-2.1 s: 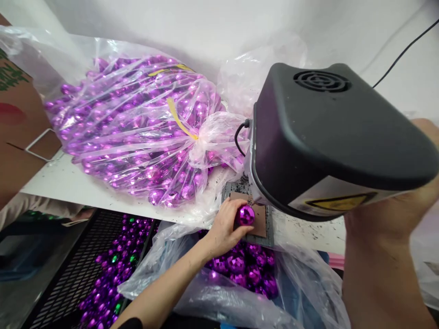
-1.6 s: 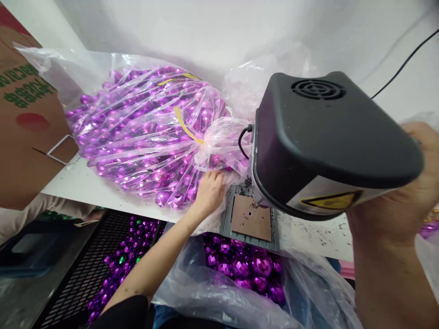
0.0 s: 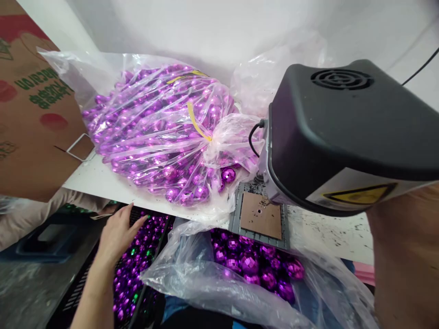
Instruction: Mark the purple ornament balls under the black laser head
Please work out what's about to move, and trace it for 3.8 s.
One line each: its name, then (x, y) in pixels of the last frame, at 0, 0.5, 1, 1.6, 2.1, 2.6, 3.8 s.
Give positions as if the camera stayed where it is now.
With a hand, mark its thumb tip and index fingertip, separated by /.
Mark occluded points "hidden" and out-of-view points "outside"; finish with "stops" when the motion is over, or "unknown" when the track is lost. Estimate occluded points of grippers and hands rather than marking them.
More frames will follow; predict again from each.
purple ornament ball: hidden (226, 185) (225, 184) (261, 196) hidden hidden hidden
left hand: (149, 213)/(139, 202) (198, 192)/(188, 180) (226, 189)/(227, 178) (238, 196)/(239, 185) (236, 211)/(237, 205) (235, 215)/(238, 212) (261, 209)/(257, 196)

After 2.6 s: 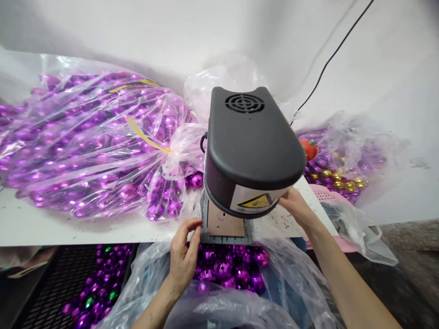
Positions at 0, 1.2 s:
left hand: (200, 227)/(203, 223) (223, 214)/(220, 202)

